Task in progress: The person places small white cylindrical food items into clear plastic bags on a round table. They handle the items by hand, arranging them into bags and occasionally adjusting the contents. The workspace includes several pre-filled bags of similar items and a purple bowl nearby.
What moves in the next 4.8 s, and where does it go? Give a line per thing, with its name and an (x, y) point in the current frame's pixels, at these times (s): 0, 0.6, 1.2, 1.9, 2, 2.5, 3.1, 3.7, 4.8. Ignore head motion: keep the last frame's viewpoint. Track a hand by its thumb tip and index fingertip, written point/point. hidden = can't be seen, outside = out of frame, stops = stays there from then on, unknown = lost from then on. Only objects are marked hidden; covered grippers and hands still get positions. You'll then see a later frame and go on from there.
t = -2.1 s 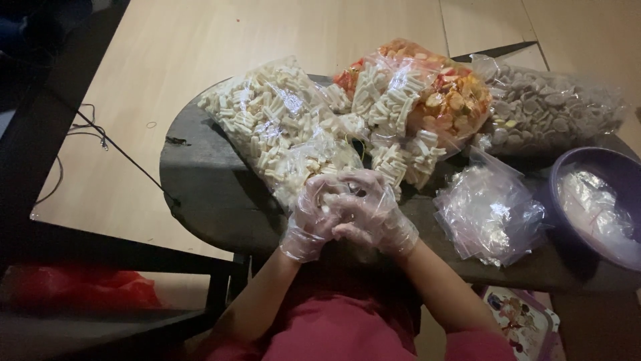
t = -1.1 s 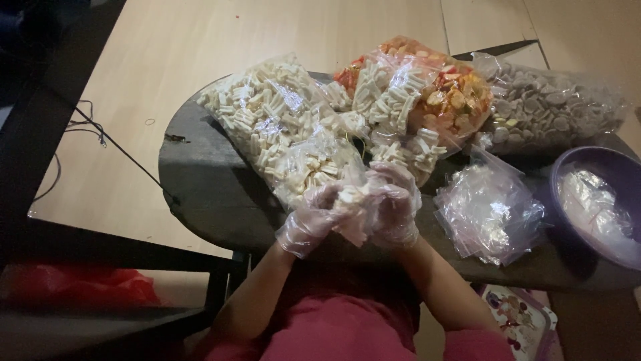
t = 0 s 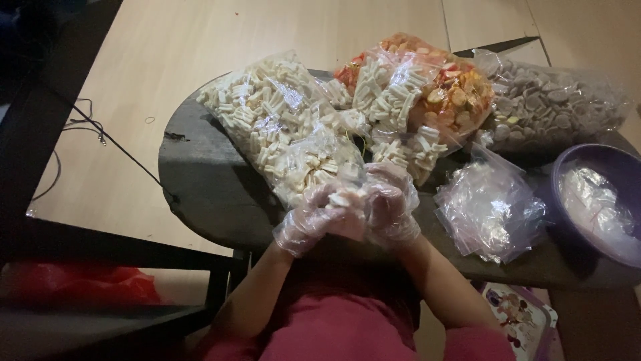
small clear plastic bag of white sticks: (347, 211) (346, 205) (339, 205) (358, 219) (356, 217) (361, 212) (362, 205) (346, 202) (315, 196)
left hand: (332, 187)/(346, 192) (356, 211)/(358, 187) (328, 182)/(330, 184) (349, 194)/(349, 188) (351, 200)/(351, 180) (367, 242)/(367, 179) (373, 248)/(373, 184) (351, 197)/(366, 189) (330, 207)/(320, 185)
right hand: (365, 193)/(367, 187) (379, 193)/(374, 192) (348, 214)/(356, 192) (354, 190)/(371, 192) (362, 191)/(372, 193) (363, 203)/(383, 204) (371, 199)/(377, 199) (355, 223)/(358, 209) (331, 195)/(327, 182)

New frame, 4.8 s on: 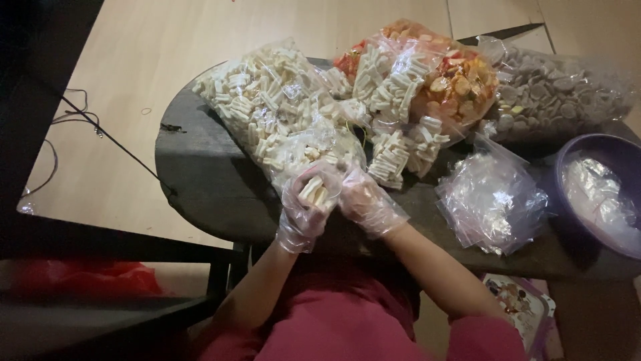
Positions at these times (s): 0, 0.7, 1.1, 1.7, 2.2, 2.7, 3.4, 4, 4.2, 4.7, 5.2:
small clear plastic bag of white sticks: (314, 191) (319, 190) (328, 189) (332, 189) (333, 188) (329, 188) (330, 189) (331, 187) (331, 188) (329, 192) (328, 193)
white cylindrical food sticks: hidden hidden hidden hidden hidden hidden hidden (362, 163) (356, 178) (336, 179) (333, 179)
left hand: (329, 201)/(320, 179) (332, 200)/(324, 169) (352, 200)/(338, 176) (352, 199)/(334, 169) (353, 199)/(337, 172) (341, 197)/(328, 171) (355, 199)/(330, 167) (353, 199)/(330, 167) (350, 200)/(329, 166) (344, 196)/(326, 165) (344, 194)/(331, 167)
right hand: (331, 188)/(327, 175) (325, 180)/(332, 174) (357, 186)/(373, 181) (350, 213)/(344, 190) (363, 195)/(359, 171) (331, 173)/(335, 170) (315, 182)/(319, 186) (354, 165)/(368, 159) (359, 177)/(360, 180) (335, 203)/(341, 191) (338, 202)/(336, 184)

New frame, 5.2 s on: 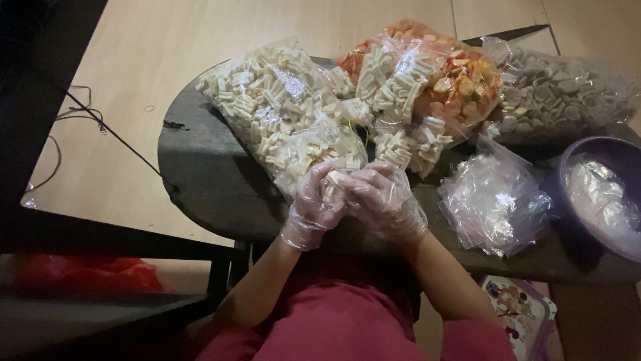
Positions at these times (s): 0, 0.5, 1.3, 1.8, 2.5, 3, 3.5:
left hand: (348, 193)/(336, 166) (351, 196)/(336, 174) (359, 207)/(340, 172) (356, 206)/(340, 174) (362, 197)/(344, 175) (351, 194)/(331, 172) (351, 192)/(331, 170)
right hand: (343, 201)/(341, 183) (343, 203)/(347, 192) (349, 206)/(346, 195) (331, 197)/(341, 184) (358, 191)/(371, 162) (357, 161)/(355, 156) (339, 187)/(336, 179)

